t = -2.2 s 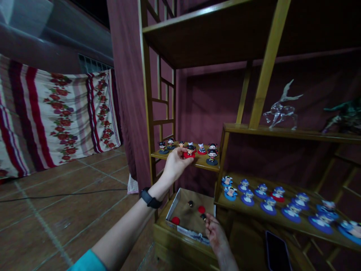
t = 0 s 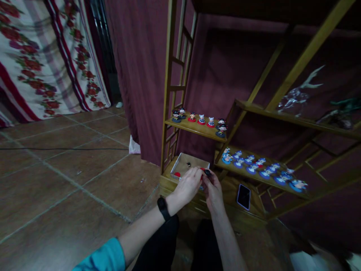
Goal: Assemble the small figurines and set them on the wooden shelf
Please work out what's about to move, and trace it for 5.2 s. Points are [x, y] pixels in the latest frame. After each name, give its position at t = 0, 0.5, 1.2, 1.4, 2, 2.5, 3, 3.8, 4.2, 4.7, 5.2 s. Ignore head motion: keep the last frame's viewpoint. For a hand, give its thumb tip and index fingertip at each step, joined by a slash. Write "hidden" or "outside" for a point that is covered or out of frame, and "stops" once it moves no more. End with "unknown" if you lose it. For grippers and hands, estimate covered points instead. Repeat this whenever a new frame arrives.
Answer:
black-haired figurine on red base: [206, 172] [204, 137] [205, 124] stops
small black-haired figurine: [199, 173] [199, 173] [199, 173] [199, 173] [199, 173] [199, 173] [199, 172] [186, 165] [182, 162] [183, 162] [191, 164]
left hand: [201, 180]/[206, 175] [206, 143]/[201, 134] [208, 130]/[204, 124] [208, 130]/[204, 123] [208, 130]/[205, 120] [190, 152]/[189, 147] [183, 160]/[181, 158] [189, 164]/[188, 163] [185, 162]/[183, 161] [185, 163]/[183, 160] [192, 165]/[192, 161]
right hand: [206, 177]/[207, 170] [210, 176]/[207, 171] [205, 194]/[204, 192] [203, 196]/[202, 195] [200, 192]/[199, 192] [199, 179]/[199, 179] [201, 172]/[199, 169] [188, 164]/[187, 163] [195, 166]/[193, 165] stops

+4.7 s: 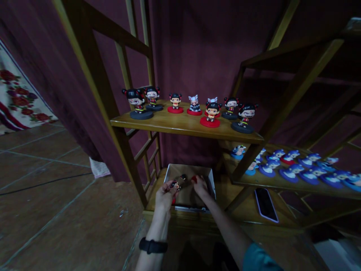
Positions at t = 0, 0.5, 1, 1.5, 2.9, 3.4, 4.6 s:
small black-haired figurine: [175, 184] [191, 186] [193, 187] [196, 187] [200, 189] [204, 191] [205, 192]
round red base: [194, 179] [194, 192] [197, 192] [198, 191] [191, 192] [196, 194] [196, 194]
left hand: [179, 186]/[175, 182] [193, 189]/[190, 180] [194, 189]/[192, 181] [198, 190]/[196, 182] [195, 199]/[195, 187] [197, 199]/[199, 187] [198, 201]/[199, 188]
right hand: [193, 181]/[192, 178] [200, 191]/[197, 188] [203, 190]/[200, 188] [205, 191]/[203, 187] [198, 196]/[198, 185] [201, 195]/[199, 190] [202, 195]/[199, 188]

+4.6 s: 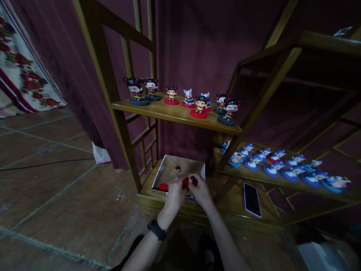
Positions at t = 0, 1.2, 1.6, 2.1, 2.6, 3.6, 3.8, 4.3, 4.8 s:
small black-haired figurine: [193, 181] [185, 174] [187, 177] [186, 178] [186, 179] [185, 181] [184, 184] [192, 204] [198, 234]
round red base: [185, 183] [185, 179] [183, 180] [183, 181] [183, 182] [185, 189] [183, 192] [189, 217] hidden
left hand: [186, 188]/[188, 177] [189, 182]/[184, 176] [188, 181]/[183, 178] [187, 182]/[183, 180] [191, 189]/[189, 179] [192, 194]/[183, 187] [191, 199]/[184, 190] [196, 231]/[193, 218] outside/[195, 262]
right hand: [190, 183]/[188, 177] [190, 179]/[187, 176] [186, 182]/[184, 179] [186, 183]/[184, 180] [189, 184]/[188, 180] [193, 189]/[190, 182] [193, 193]/[190, 183] [197, 215]/[197, 204] [198, 254]/[202, 239]

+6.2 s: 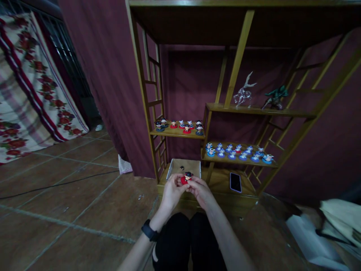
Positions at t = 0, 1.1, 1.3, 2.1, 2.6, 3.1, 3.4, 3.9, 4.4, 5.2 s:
small black-haired figurine: [188, 176] [187, 171] [185, 170] [180, 163] [183, 163] [181, 158] [177, 143] [174, 127] [174, 126] [177, 128]
round red base: [184, 181] [184, 176] [183, 174] [179, 168] [181, 168] [178, 156] [176, 147] [174, 131] [174, 130] [177, 131]
left hand: [190, 185]/[185, 177] [190, 181]/[187, 172] [188, 180]/[185, 170] [184, 170]/[180, 163] [182, 169]/[183, 163] [178, 163]/[180, 156] [176, 149]/[176, 141] [177, 132]/[171, 126] [178, 131]/[173, 127] [178, 131]/[174, 124]
right hand: [189, 182]/[186, 178] [189, 176]/[185, 173] [187, 175]/[184, 171] [185, 169]/[185, 164] [186, 169]/[186, 165] [189, 177]/[188, 172] [195, 195]/[193, 193] [199, 200]/[196, 199] [199, 198]/[197, 197] [198, 191]/[196, 189]

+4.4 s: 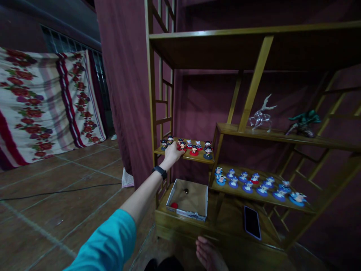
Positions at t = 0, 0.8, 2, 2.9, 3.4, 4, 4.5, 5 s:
small black-haired figurine: [186, 191] [186, 191] [188, 188] [194, 192] [193, 194] [192, 195] [191, 196] [189, 195]
round red base: [174, 205] [174, 205] [180, 197] [188, 196] [189, 197] [188, 198] stops
left hand: [185, 151]/[180, 146] [185, 152]/[181, 144] [180, 200]/[181, 197] [187, 197]/[188, 196] [188, 196]/[188, 198] [188, 195]/[188, 199] [188, 195]/[189, 199] [189, 199]/[189, 199]
right hand: [204, 245]/[201, 240] [203, 232]/[200, 228] [188, 190]/[188, 189] [194, 196]/[196, 192] [193, 198]/[194, 194] stops

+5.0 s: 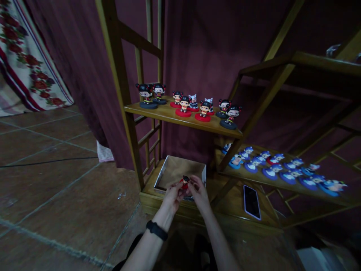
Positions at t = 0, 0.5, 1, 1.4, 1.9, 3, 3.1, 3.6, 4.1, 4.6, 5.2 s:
small black-haired figurine: [186, 180] [189, 181] [187, 182] [188, 182] [187, 183] [211, 247] [215, 249] [174, 234] [100, 215] [83, 219] [70, 218]
round red base: [184, 186] [185, 184] [187, 188] [187, 189] [186, 187] outside [218, 269] [178, 261] [103, 240] [85, 237] [72, 237]
left hand: [185, 183]/[184, 184] [188, 185]/[186, 186] [188, 186]/[184, 184] [189, 186]/[185, 184] [190, 190]/[186, 184] outside/[213, 254] outside/[214, 247] unknown
right hand: [189, 184]/[190, 176] [189, 186]/[187, 183] [190, 186]/[189, 182] [190, 187]/[188, 182] [190, 190]/[188, 182] outside/[217, 233] outside/[219, 230] [230, 238]/[209, 189] [200, 108]/[196, 100] [206, 121]/[199, 115] [178, 109]/[176, 98]

